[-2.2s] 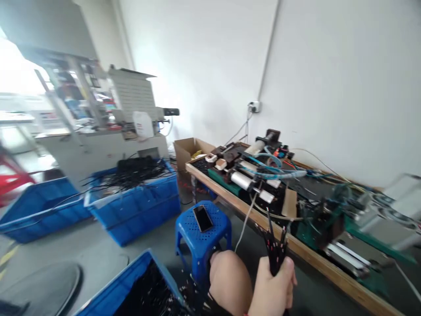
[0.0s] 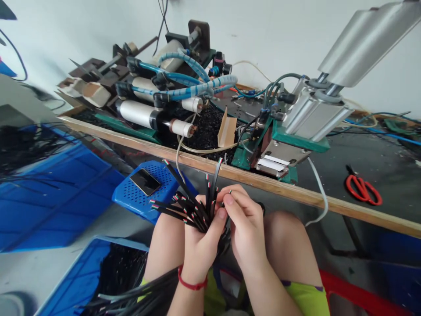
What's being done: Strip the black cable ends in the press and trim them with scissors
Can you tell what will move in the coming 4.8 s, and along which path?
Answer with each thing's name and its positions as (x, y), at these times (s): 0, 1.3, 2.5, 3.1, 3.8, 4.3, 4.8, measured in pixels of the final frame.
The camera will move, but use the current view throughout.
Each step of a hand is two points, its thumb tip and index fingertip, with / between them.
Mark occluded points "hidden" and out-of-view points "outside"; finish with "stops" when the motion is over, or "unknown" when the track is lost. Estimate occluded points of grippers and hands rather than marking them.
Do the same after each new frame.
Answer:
bundle of black cables: (201, 218) (205, 211) (201, 217) (202, 217) (202, 218) (202, 216) (211, 212)
red-handled scissors: (360, 186) (384, 183) (246, 253) (243, 252) (246, 253) (345, 196) (357, 188)
left hand: (224, 206)/(221, 204) (226, 204)/(220, 210) (226, 215)/(221, 233) (225, 215)/(223, 232) (225, 219)/(222, 235) (224, 206)/(223, 230) (236, 202)/(226, 210)
right hand: (223, 194)/(213, 205) (379, 181)/(387, 186) (234, 247)/(240, 269) (229, 243)/(239, 270) (232, 243)/(241, 271) (315, 191)/(329, 209) (245, 208)/(241, 218)

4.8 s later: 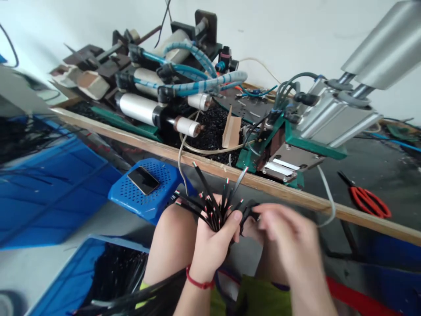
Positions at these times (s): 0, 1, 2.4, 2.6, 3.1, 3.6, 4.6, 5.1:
bundle of black cables: (216, 218) (233, 199) (250, 188) (250, 186) (247, 188) (245, 191) (206, 209) (203, 219)
left hand: (244, 208)/(232, 216) (255, 191)/(245, 206) (272, 184)/(259, 201) (273, 183)/(260, 199) (272, 182)/(260, 198) (269, 183)/(256, 199) (227, 199)/(222, 214) unknown
right hand: (253, 214)/(247, 224) (258, 178)/(242, 189) (272, 162)/(270, 183) (272, 159)/(270, 182) (274, 158)/(268, 185) (274, 163)/(260, 185) (260, 206)/(250, 218) (252, 213)/(252, 227)

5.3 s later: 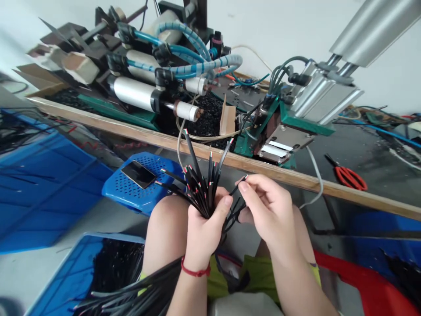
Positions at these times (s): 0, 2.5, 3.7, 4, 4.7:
bundle of black cables: (205, 203) (210, 191) (210, 195) stops
red-handled scissors: (347, 176) (365, 163) (270, 227) (268, 226) (266, 225)
left hand: (232, 193)/(230, 198) (234, 181)/(226, 197) stops
right hand: (238, 183)/(235, 190) (355, 166)/(361, 170) (253, 214)/(252, 234) (249, 212)/(255, 236) (246, 212)/(253, 240)

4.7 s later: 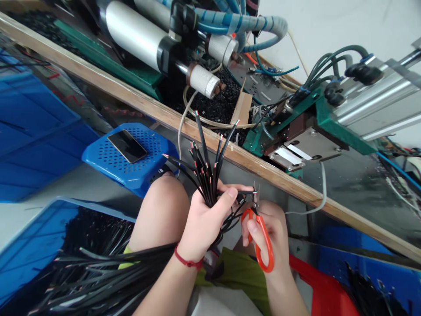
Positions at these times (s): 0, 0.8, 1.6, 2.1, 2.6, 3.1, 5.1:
red-handled scissors: (258, 231) (258, 232) (258, 232) (257, 231) (257, 231) (257, 231) (353, 199)
right hand: (245, 217)/(243, 245) (246, 217)/(244, 246) (248, 218)/(244, 247) (245, 218)/(246, 247) (244, 220)/(247, 248) (244, 218)/(247, 248) (366, 196)/(361, 203)

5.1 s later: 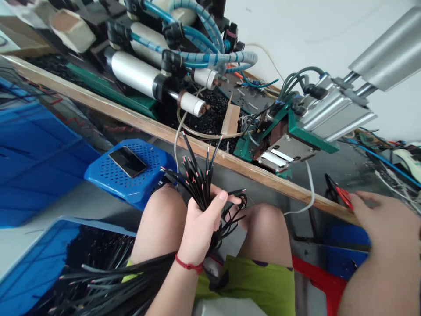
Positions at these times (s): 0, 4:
bundle of black cables: (201, 195) (231, 176)
red-handled scissors: (343, 195) (321, 160)
left hand: (226, 188)/(223, 200) (241, 172)/(244, 193)
right hand: (354, 191)/(351, 198) (260, 164)/(251, 176)

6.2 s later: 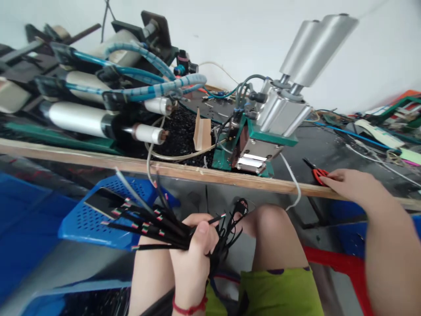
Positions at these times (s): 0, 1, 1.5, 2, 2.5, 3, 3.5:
bundle of black cables: (179, 235) (179, 241) (183, 242) stops
red-handled scissors: (320, 175) (229, 253) (219, 261) (220, 260) (221, 261) (225, 260) (218, 260)
left hand: (206, 213)/(213, 224) (206, 220)/(216, 219) (211, 219)/(218, 219) (213, 219)/(220, 217) (213, 217)/(221, 216) (214, 218)/(220, 216) (213, 220)/(219, 218)
right hand: (322, 177)/(327, 179) (234, 245)/(246, 280) (231, 253)/(245, 284) (232, 248)/(246, 280) (232, 248)/(247, 280) (236, 248)/(248, 279) (232, 249)/(246, 282)

